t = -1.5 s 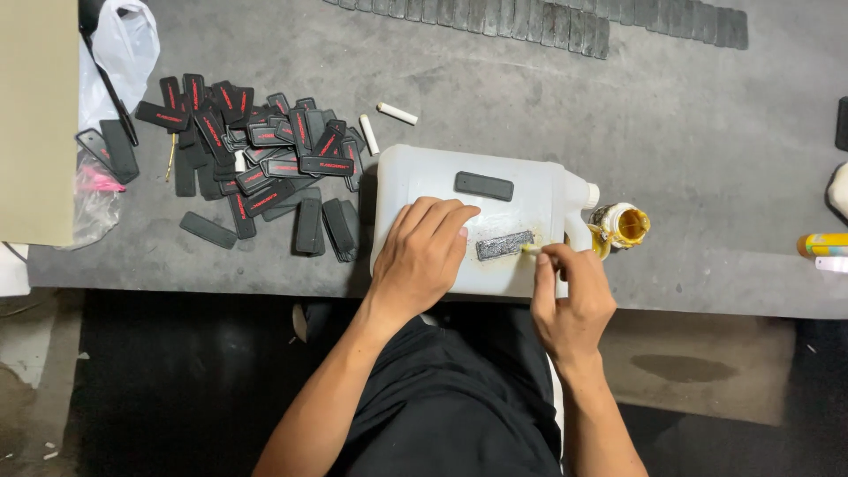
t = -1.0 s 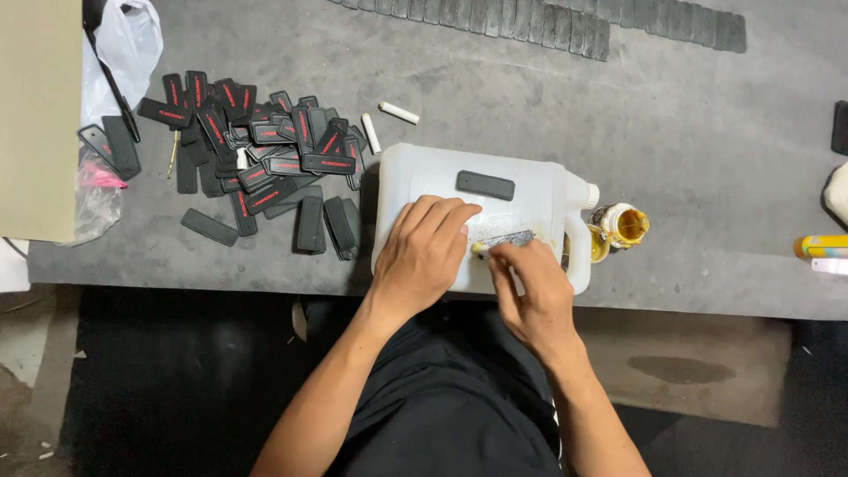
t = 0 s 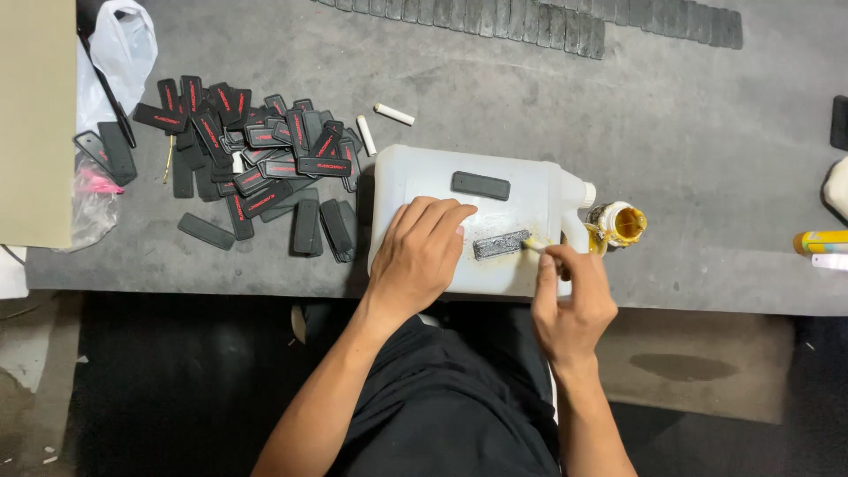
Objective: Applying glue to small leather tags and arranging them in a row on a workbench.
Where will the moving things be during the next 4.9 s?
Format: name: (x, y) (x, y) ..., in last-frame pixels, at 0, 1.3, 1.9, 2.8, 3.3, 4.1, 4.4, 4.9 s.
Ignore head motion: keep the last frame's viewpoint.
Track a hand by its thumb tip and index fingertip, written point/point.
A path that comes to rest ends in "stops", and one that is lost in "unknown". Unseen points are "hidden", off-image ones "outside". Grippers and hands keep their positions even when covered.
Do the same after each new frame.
white glue applicator stick: (538, 246) (617, 249) stops
black rectangular leather tag: (501, 244) (501, 244) (504, 245) (502, 247) (499, 259) (591, 209) (635, 97) (597, 61)
left hand: (457, 224)/(475, 210) (475, 235)/(483, 212) (487, 259)/(490, 240) (500, 266)/(496, 251) (507, 282)/(497, 266) (493, 254)/(490, 234) (500, 251)/(494, 234) (427, 248)/(439, 245)
right hand: (550, 253)/(546, 250) (609, 261)/(618, 264) (622, 267)/(626, 272) (515, 271)/(495, 263) (511, 264)/(495, 268) (609, 215)/(601, 229) (647, 98)/(644, 109) (611, 55)/(608, 65)

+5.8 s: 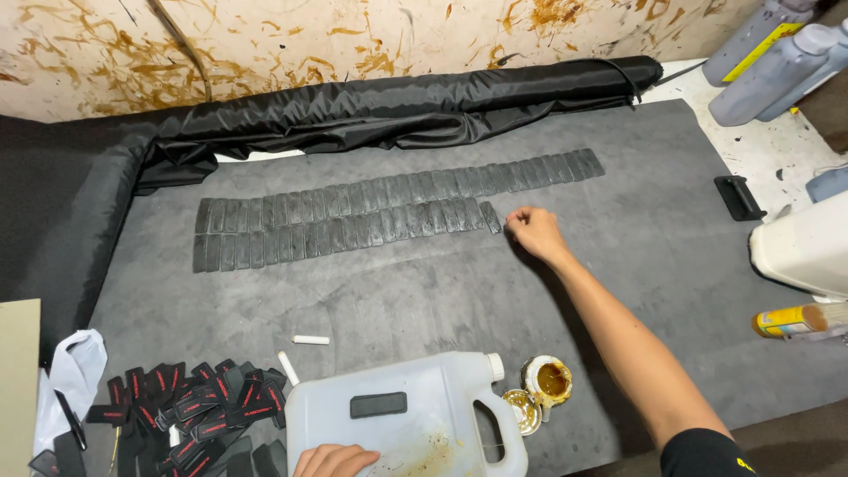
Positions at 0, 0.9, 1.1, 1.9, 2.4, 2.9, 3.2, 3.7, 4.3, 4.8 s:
white glue applicator stick: (546, 412) (546, 412) (546, 412) (546, 412) (546, 412) (562, 416) (592, 412) (556, 386) (578, 436) (512, 476)
black rectangular leather tag: (378, 404) (378, 404) (378, 404) (376, 404) (408, 457) (410, 459) stops
left hand: (372, 475)/(381, 455) (378, 476)/(378, 456) (375, 476)/(376, 457) (368, 425)/(361, 404) outside/(391, 454) outside/(392, 460) outside/(392, 460) outside/(392, 460) outside/(391, 461) outside/(380, 467)
right hand: (512, 220)/(507, 227) (508, 240)/(496, 230) (508, 245)/(496, 236) (594, 430)/(591, 416) (543, 424)/(562, 414) (562, 426)/(564, 419) (602, 423)/(601, 411) (559, 386)/(560, 380) (591, 436)/(582, 426) (531, 468)/(532, 457)

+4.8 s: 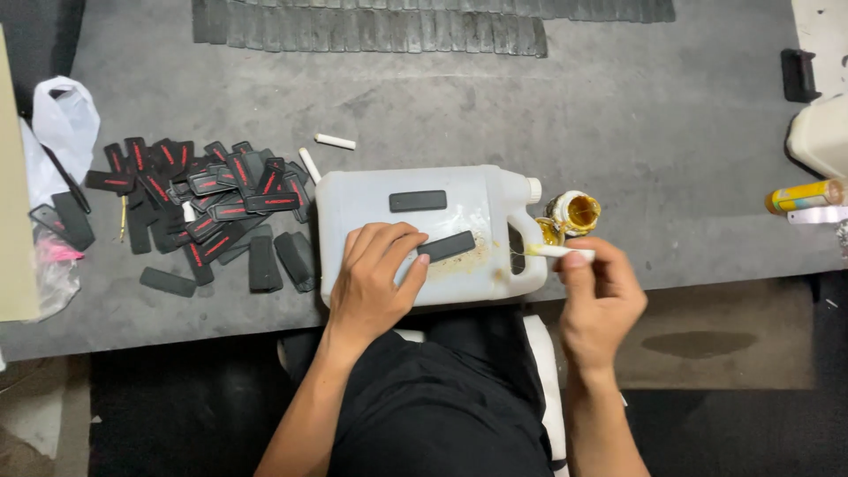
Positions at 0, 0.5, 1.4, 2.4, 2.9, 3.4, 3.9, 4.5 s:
white glue applicator stick: (560, 252) (464, 238) (427, 244) (467, 242) (450, 238) (475, 234) (471, 231) (449, 253)
left hand: (425, 254)/(425, 239) (404, 245)/(414, 227) (380, 239)/(398, 221) (386, 239)/(402, 221) stops
right hand: (577, 251)/(577, 244) (473, 239)/(471, 234) (441, 243)/(435, 238) (483, 244)/(479, 239) (459, 237)/(456, 234) (489, 235)/(483, 232) (486, 235)/(479, 232) (461, 260)/(454, 258)

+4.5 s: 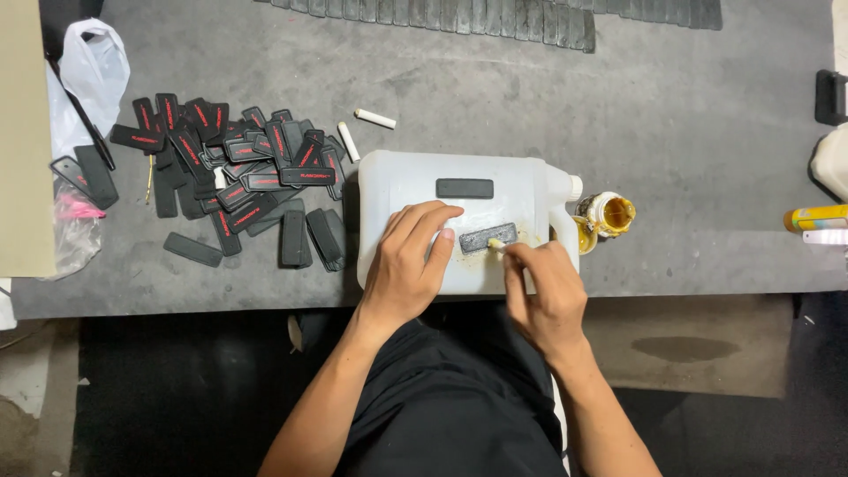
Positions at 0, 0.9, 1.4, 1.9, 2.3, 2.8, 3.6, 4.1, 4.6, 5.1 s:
white glue applicator stick: (501, 246) (510, 231) (524, 237) (505, 237) (472, 246) (652, 239) (605, 242) stops
left hand: (447, 227)/(461, 210) (446, 227)/(461, 211) (447, 227)/(462, 211) (448, 225)/(466, 211) (446, 224)/(464, 210) (466, 250)/(468, 227) (473, 249)/(477, 226) (462, 254)/(482, 224) (461, 253)/(478, 223) (459, 242)/(476, 221)
right hand: (510, 254)/(504, 251) (521, 238)/(514, 235) (536, 241)/(532, 238) (516, 245)/(507, 239) (483, 255)/(475, 251) (654, 251)/(661, 242) (620, 261)/(629, 260) (519, 246)/(504, 226) (505, 239)/(509, 240) (527, 235)/(531, 238)

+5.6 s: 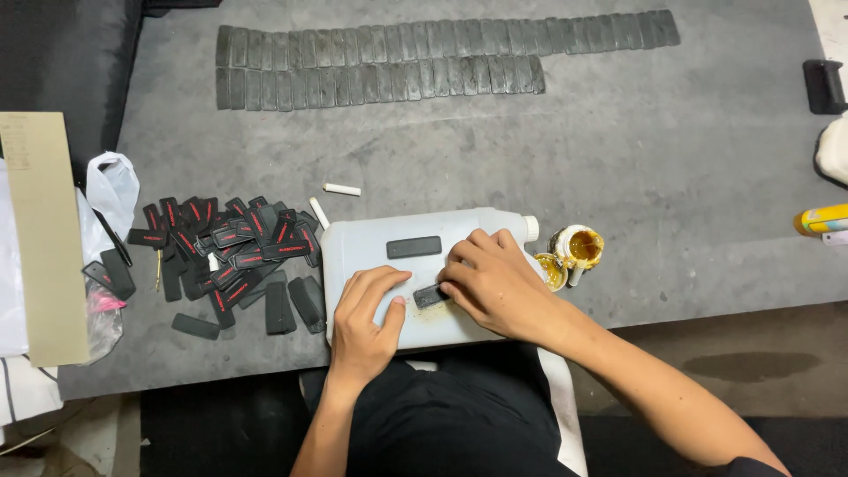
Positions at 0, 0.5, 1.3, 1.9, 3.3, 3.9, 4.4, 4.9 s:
white glue applicator stick: (576, 274) (576, 274) (576, 274) (576, 274) (576, 274) (589, 270) (591, 250) (610, 244)
black rectangular leather tag: (436, 294) (439, 302) (561, 81) (547, 73) stops
black rectangular leather tag: (413, 246) (413, 246) (413, 246) (413, 246) (434, 266) (442, 290) stops
left hand: (395, 292)/(409, 273) (401, 292)/(409, 275) (398, 277)/(405, 263) (397, 274)/(404, 261) (423, 282)/(416, 262) (421, 305)/(413, 283) stops
right hand: (443, 284)/(452, 284) (447, 290)/(453, 301) (577, 84)/(568, 83) (566, 76)/(556, 78) (612, 284)/(615, 274) (584, 279)/(588, 279) (598, 252)/(602, 247) (637, 238)/(633, 248)

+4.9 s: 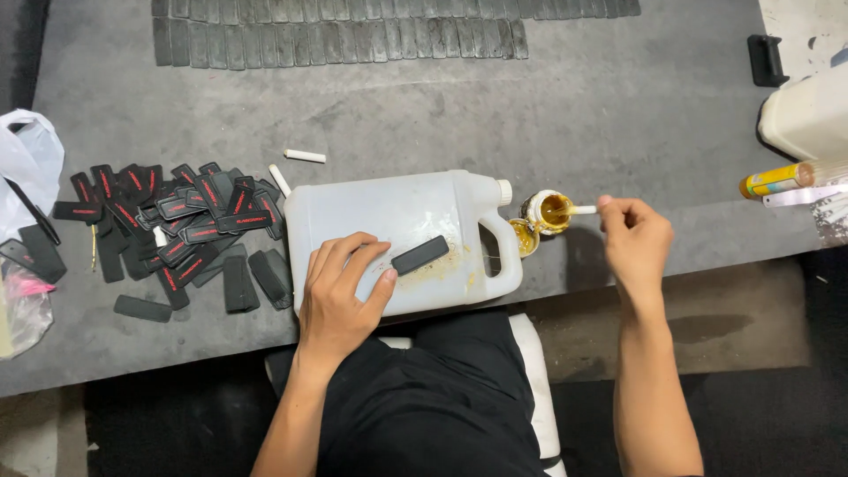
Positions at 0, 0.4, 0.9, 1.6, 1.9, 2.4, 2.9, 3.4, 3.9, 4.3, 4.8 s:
white glue applicator stick: (580, 209) (663, 198) (503, 240) (426, 253) (404, 259) (387, 269) (390, 267) (423, 261) (444, 241) (430, 244) (445, 252)
left hand: (392, 267)/(386, 248) (387, 269)/(385, 248) (393, 274)/(389, 254) (367, 267)/(373, 247) (358, 263)/(367, 242) stops
right hand: (605, 204)/(601, 213) (691, 193)/(679, 199) (514, 237)/(518, 225) (438, 254)/(436, 248) (418, 260)/(414, 253) (401, 269)/(394, 266) (409, 273)/(396, 269) (436, 263)/(430, 259) (461, 240)/(455, 236) (441, 242)/(436, 238) (457, 247)/(453, 246)

